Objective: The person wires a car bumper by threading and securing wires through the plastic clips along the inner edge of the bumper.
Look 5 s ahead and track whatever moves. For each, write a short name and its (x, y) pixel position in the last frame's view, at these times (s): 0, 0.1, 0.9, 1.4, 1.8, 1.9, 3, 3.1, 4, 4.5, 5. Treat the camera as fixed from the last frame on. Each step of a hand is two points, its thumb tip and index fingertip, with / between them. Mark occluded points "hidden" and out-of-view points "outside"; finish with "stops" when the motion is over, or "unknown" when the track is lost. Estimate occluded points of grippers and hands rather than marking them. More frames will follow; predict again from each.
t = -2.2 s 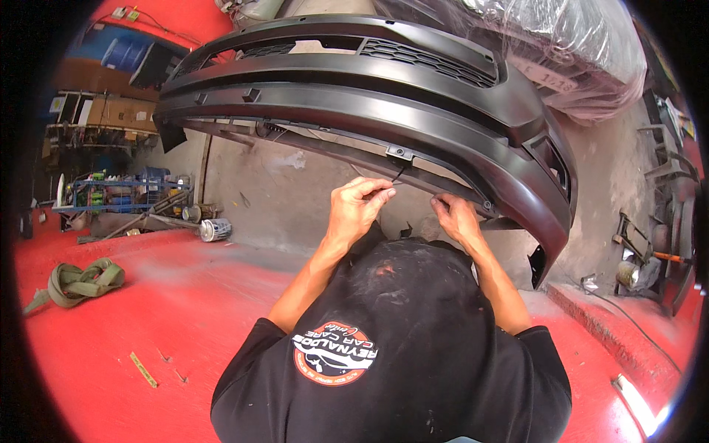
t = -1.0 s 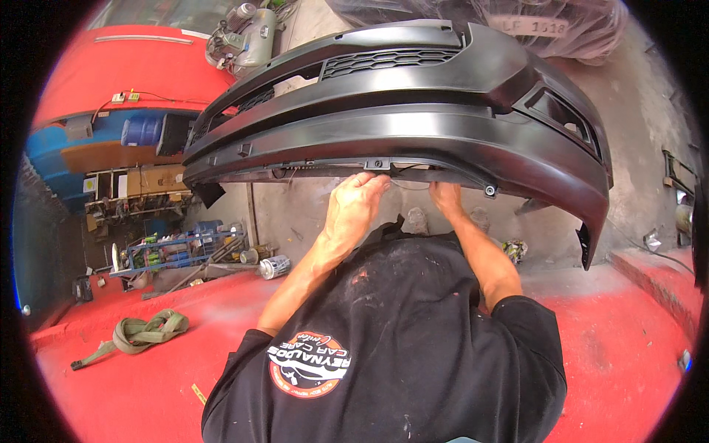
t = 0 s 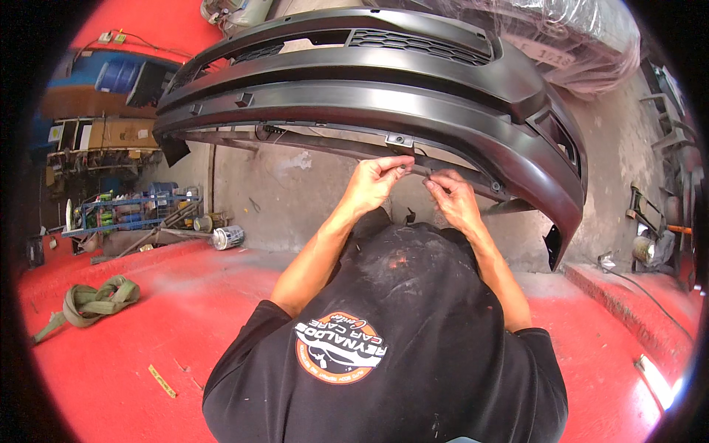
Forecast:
left hand: (402, 173)/(410, 161) (401, 172)/(412, 161) (402, 173)/(407, 159) (397, 167)/(402, 159) (395, 163)/(399, 166) (396, 162)/(400, 165) (397, 163)/(397, 168) (397, 164)/(397, 169) (402, 165)/(402, 157) (403, 168)/(402, 158) (402, 173)/(402, 165)
right hand: (429, 185)/(428, 179) (423, 186)/(422, 185) (421, 179)/(420, 172) (420, 181)/(419, 173) (421, 180)/(420, 174) (420, 180)/(420, 174) (419, 176)/(417, 168) (418, 174)/(416, 166) (415, 179)/(416, 171) (415, 177)/(413, 172) (422, 170)/(419, 158)

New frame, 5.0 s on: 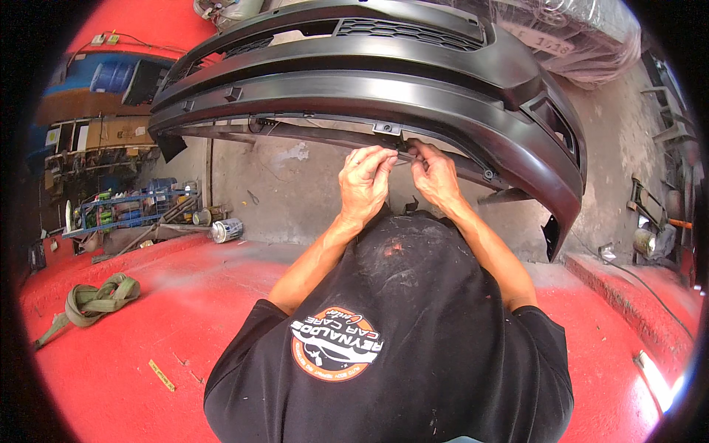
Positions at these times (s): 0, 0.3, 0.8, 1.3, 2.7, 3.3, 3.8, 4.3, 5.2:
left hand: (392, 161)/(392, 153) (391, 166)/(391, 158) (398, 173)/(401, 167) (406, 173)/(409, 167) (410, 160)/(416, 155) (335, 184)/(337, 180) (181, 148)/(182, 147) (171, 133)/(168, 130) (187, 145)/(195, 139)
right hand: (414, 158)/(411, 146) (406, 149)/(407, 140) (404, 139)/(415, 148) (407, 138)/(418, 145) (434, 145)/(434, 134) (378, 182)/(383, 182) (225, 167)/(233, 164) (202, 150)/(210, 148) (188, 130)/(196, 130)

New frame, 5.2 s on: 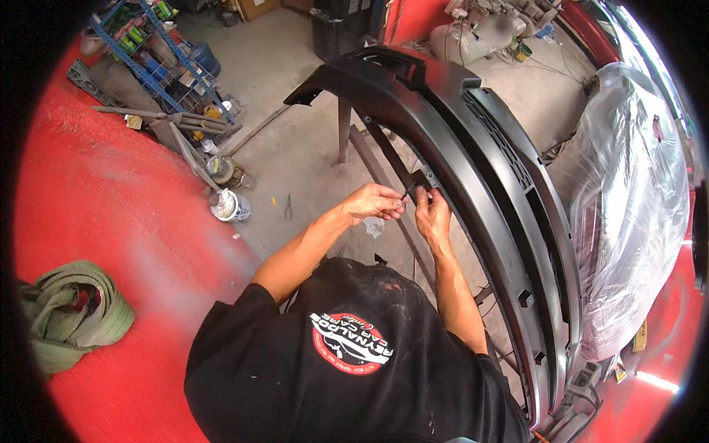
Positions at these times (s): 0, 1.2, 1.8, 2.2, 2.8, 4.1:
left hand: (399, 202)/(404, 199) (409, 190)/(407, 197) (403, 190)/(402, 198) (403, 193)/(404, 198) (400, 197)/(399, 200) (358, 199)/(359, 198)
right hand: (420, 188)/(420, 194) (421, 192)/(426, 197) (426, 207)/(429, 203) (420, 190)/(421, 199) (421, 189)/(419, 200) (410, 251)/(413, 242)

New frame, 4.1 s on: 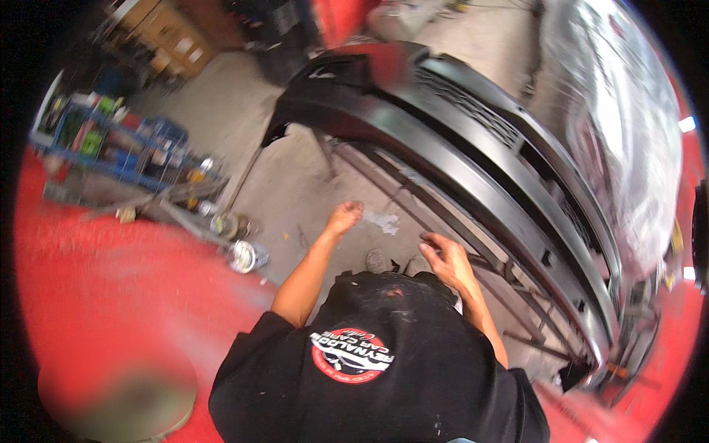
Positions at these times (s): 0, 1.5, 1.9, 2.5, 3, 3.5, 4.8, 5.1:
left hand: (360, 211)/(362, 209) (221, 174)/(223, 176) (215, 146)/(216, 148) (286, 76)/(287, 79) (334, 43)/(332, 43) (433, 50)/(435, 55) (489, 159)/(483, 164) (488, 160)/(480, 158)
right hand: (424, 248)/(424, 237) (222, 128)/(232, 128) (245, 76)/(255, 79) (292, 52)/(298, 59) (366, 30)/(371, 39) (401, 32)/(403, 40) (486, 94)/(479, 102) (487, 111)/(474, 126)

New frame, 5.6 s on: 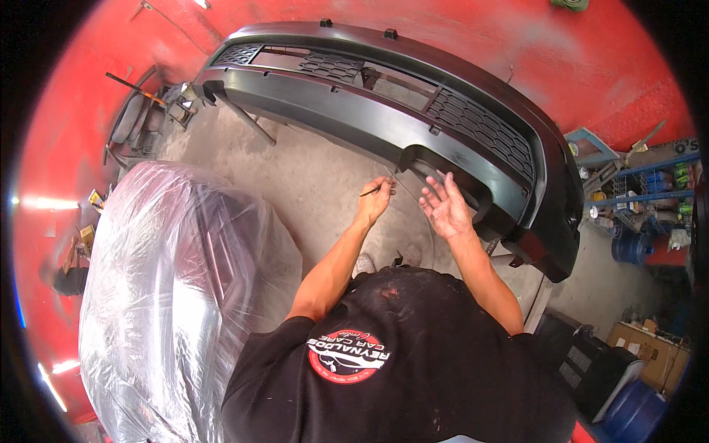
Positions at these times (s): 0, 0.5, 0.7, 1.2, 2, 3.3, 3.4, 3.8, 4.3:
long black tie wire: (374, 189) (391, 184) (392, 207) (388, 205) (398, 200) (401, 201) (402, 202) (402, 191) (394, 171)
left hand: (390, 180)/(395, 179) (406, 185)/(409, 178) (407, 183)/(413, 183) (406, 183)/(411, 179) (410, 176)/(416, 173) (411, 176)/(416, 174) (412, 176)/(416, 172) (411, 185)/(409, 175) (392, 173)/(391, 175)
right hand: (450, 177)/(441, 177) (441, 182)/(436, 181) (446, 178)/(441, 178) (445, 173)/(441, 174) (450, 172)/(444, 175) (455, 167)/(443, 169) (455, 165)/(443, 168) (453, 163)/(444, 166) (436, 165)/(432, 164)

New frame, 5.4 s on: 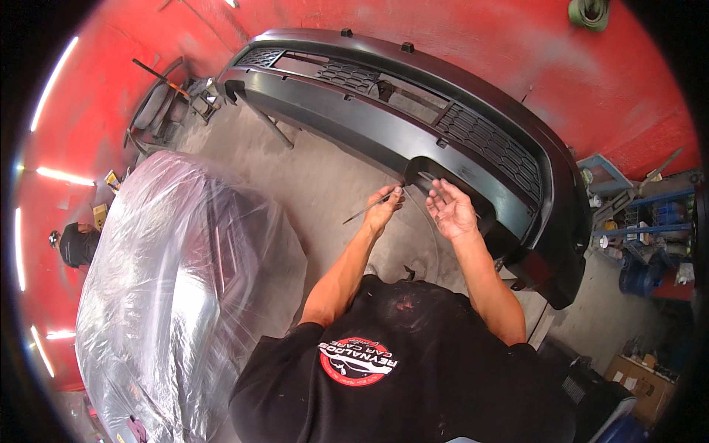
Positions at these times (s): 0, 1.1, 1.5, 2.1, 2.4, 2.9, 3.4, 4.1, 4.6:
long black tie wire: (372, 205) (379, 214) (388, 219) (385, 227) stops
left hand: (402, 190)/(402, 188) (397, 200)/(406, 211) (399, 213)/(408, 220) (358, 197)/(355, 196) (377, 170)/(388, 174) (363, 156)/(368, 159) (362, 141)/(374, 144) (372, 132)/(370, 146) (365, 145)/(358, 152)
right hand: (445, 182)/(442, 181) (401, 192)/(398, 197) (406, 186)/(403, 189) (409, 201)/(408, 197) (422, 204)/(420, 200) (432, 257)/(425, 251) (429, 258)/(423, 253) (433, 244)/(429, 242) (433, 247)/(429, 244)

